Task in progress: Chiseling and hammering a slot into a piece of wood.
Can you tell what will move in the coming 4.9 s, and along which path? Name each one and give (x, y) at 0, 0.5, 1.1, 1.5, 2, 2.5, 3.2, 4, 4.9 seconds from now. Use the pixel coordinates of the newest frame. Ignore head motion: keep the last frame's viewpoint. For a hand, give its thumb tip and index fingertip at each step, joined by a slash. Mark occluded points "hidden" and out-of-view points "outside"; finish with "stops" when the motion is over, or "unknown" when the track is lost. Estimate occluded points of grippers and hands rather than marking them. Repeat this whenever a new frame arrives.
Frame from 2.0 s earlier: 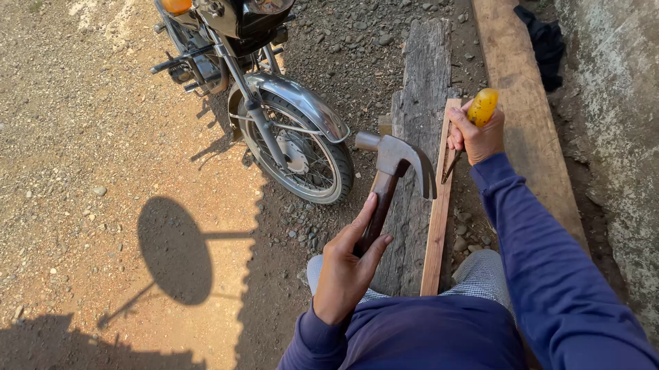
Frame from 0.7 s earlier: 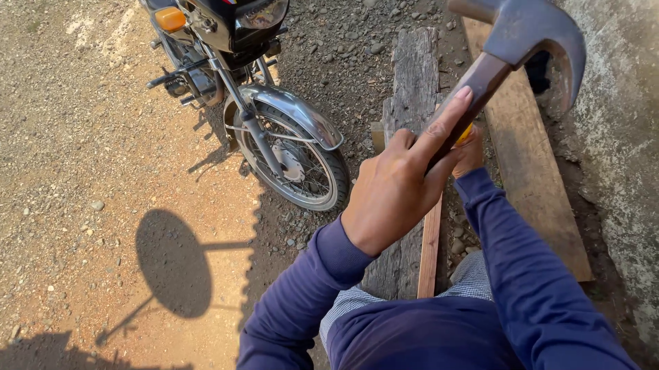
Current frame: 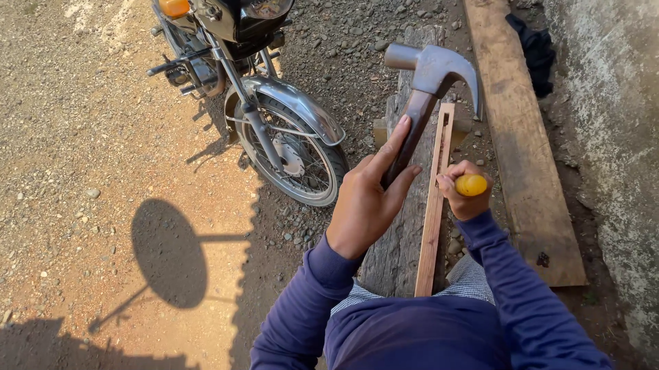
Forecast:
claw hammer with dark wooden handle: (414, 118) (389, 144) (388, 147) (396, 148) (407, 144) (433, 150) (430, 176) (378, 178) (366, 184)
yellow-handled chisel: (463, 185) (444, 231) (466, 142) (463, 144) (449, 148) (453, 156) (433, 196) (411, 240) (469, 171)
left hand: (417, 172)/(402, 117) (394, 201)/(376, 148) (393, 203)/(375, 150) (399, 205)/(383, 152) (407, 205)/(393, 149) (426, 213)/(417, 155) (424, 224)/(423, 177) (384, 226)/(367, 180) (376, 232)/(357, 188)
right hand: (441, 175)/(451, 180) (420, 229)/(431, 231) (446, 138)/(450, 141) (435, 145)/(439, 150) (428, 146)/(436, 150) (431, 157)/(436, 159) (422, 156)/(431, 144) (393, 249)/(399, 241) (446, 170)/(457, 173)

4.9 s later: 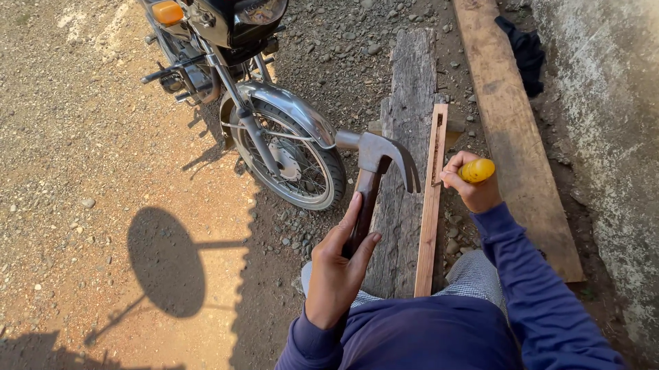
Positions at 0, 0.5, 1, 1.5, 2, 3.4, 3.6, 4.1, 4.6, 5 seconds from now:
claw hammer with dark wooden handle: (367, 190) (394, 183) (434, 194) (426, 206) (380, 198) (383, 209) (378, 211) (369, 210) (377, 213) (379, 212)
yellow-handled chisel: (465, 175) (474, 152) (426, 179) (425, 203) (424, 231) (423, 258) (426, 250) (525, 144) (495, 168) (473, 158)
left hand: (377, 238)/(358, 194) (401, 237)/(384, 188) (427, 243)/(426, 199) (422, 253)/(416, 210) (388, 243)/(370, 202) (390, 259)/(372, 214) (387, 259)/(368, 215) (381, 258)/(359, 214) (386, 261)/(368, 217) (386, 261)/(369, 217)
right hand: (443, 174)/(454, 176) (452, 151)/(459, 154) (413, 182)/(423, 180) (415, 187)/(421, 179) (406, 225)/(415, 226) (414, 257)/(413, 250) (421, 254)/(413, 242) (494, 141)/(500, 133) (472, 170)/(473, 164) (452, 165)/(452, 160)

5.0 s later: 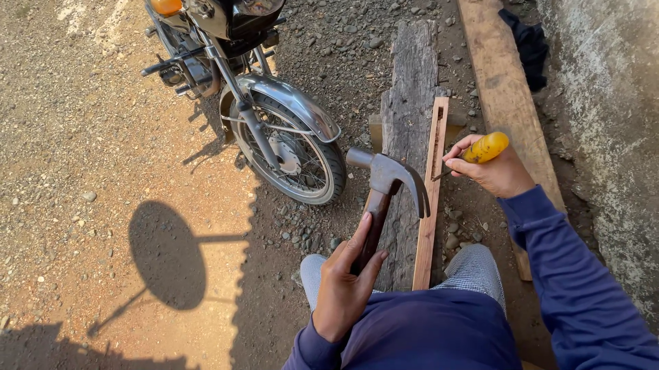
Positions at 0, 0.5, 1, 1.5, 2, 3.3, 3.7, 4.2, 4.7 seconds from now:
claw hammer with dark wooden handle: (377, 209) (376, 208) (379, 205) (377, 206) (377, 206) (439, 151) (453, 108) (442, 131) (427, 156)
yellow-handled chisel: (472, 155) (465, 149) (459, 146) (460, 146) (460, 146) (455, 153) (445, 152) stops
left hand: (384, 257)/(367, 213) (384, 256)/(366, 213) (384, 256)/(367, 211) (383, 256)/(366, 210) (384, 256)/(367, 210) (423, 208)/(425, 160) (434, 186)/(430, 118) (424, 196)/(427, 139) (416, 208)/(418, 158)
right hand: (451, 162)/(450, 157) (443, 158)/(446, 154) (438, 157)/(442, 154) (438, 156)/(442, 154) (439, 156)/(442, 153) (430, 163)/(433, 149) (423, 164)/(424, 152) (427, 162)/(429, 150) (424, 161)/(429, 145)

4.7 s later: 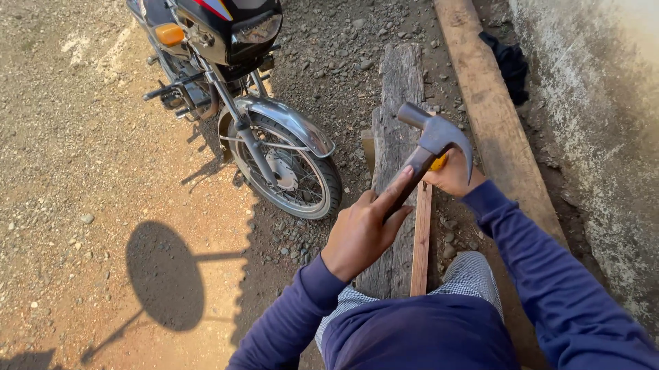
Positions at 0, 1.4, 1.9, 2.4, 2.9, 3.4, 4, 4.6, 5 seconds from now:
claw hammer with dark wooden handle: (416, 165) (350, 188) (361, 192) (357, 195) (359, 196) (365, 197) (415, 157) (436, 132) (416, 161)
yellow-handled chisel: (438, 163) (442, 226) (470, 178) (460, 175) (455, 171) (432, 158) (439, 157) (441, 161) (437, 163)
left hand: (407, 215)/(408, 167) (361, 237)/(339, 192) (370, 242)/(350, 196) (366, 244)/(347, 200) (367, 246)/(347, 200) (374, 248)/(354, 199) (410, 222)/(399, 164) (428, 206)/(418, 144) (408, 215)/(405, 166)
right hand: (416, 171)/(420, 156) (429, 223)/(430, 218) (451, 181)/(456, 177) (440, 181)/(446, 177) (435, 178)/(439, 173) (419, 171)/(422, 166) stops

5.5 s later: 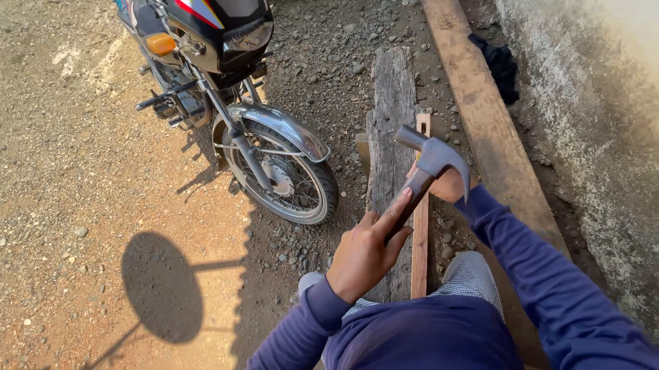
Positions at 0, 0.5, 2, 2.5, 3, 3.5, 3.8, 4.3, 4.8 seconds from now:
claw hammer with dark wooden handle: (415, 188) (345, 185) (375, 177) (397, 130) (408, 130) (401, 175) (370, 176) (366, 195) (345, 199)
yellow-handled chisel: (418, 206) (409, 247) (433, 146) (422, 153) (423, 158) (406, 147) (419, 175) (415, 249) (496, 146)
left hand: (407, 234)/(407, 190) (356, 229)/(335, 187) (379, 230)/(363, 181) (398, 196)/(382, 137) (402, 197)/(393, 141) (399, 223)/(393, 176) (380, 227)/(360, 180) (378, 244)/(358, 200) (360, 244)/(335, 202)
right hand: (419, 169)/(416, 159) (407, 246)/(404, 241) (414, 160)/(420, 153) (404, 167)/(408, 165) (404, 167)/(404, 161) (404, 169)/(406, 154) (405, 185)/(406, 181) (410, 253)/(408, 245) (469, 145)/(477, 140)

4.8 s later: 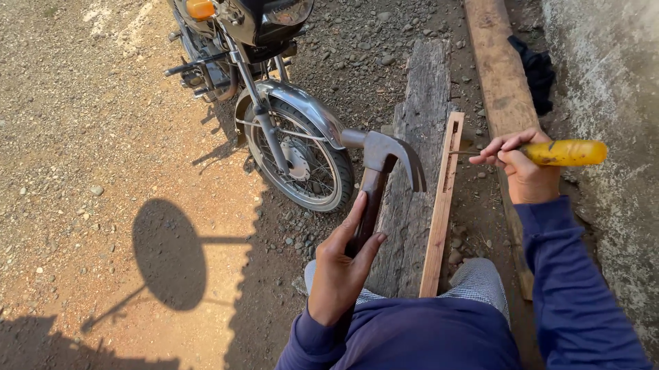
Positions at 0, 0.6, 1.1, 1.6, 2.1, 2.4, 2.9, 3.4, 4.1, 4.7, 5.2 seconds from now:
claw hammer with dark wooden handle: (372, 190) (383, 193) (385, 195) (407, 189) (473, 127) (468, 171) (451, 175) (414, 173) (390, 183) (379, 187) (384, 193)
yellow-handled chisel: (532, 154) (484, 158) (480, 158) (472, 157) (472, 160) (468, 165) (462, 173) (468, 174) (457, 203) (472, 153) (453, 154)
left hand: (382, 238)/(362, 192) (391, 244)/(374, 195) (391, 246)/(374, 198) (410, 245)/(397, 193) (458, 204)/(455, 140) (451, 221)/(461, 172) (435, 221)/(440, 176) (415, 228)/(403, 176) (397, 234)/(381, 184) (386, 237)/(369, 191) (391, 244)/(374, 196)
right hand: (503, 150)/(512, 146) (459, 153)/(466, 162) (455, 154)/(462, 164) (448, 157)/(453, 162) (446, 163)/(447, 162) (442, 168)/(452, 168) (436, 173)/(437, 173) (439, 175)/(445, 178) (435, 199)/(443, 201) (449, 156)/(455, 161) (432, 158)/(437, 165)

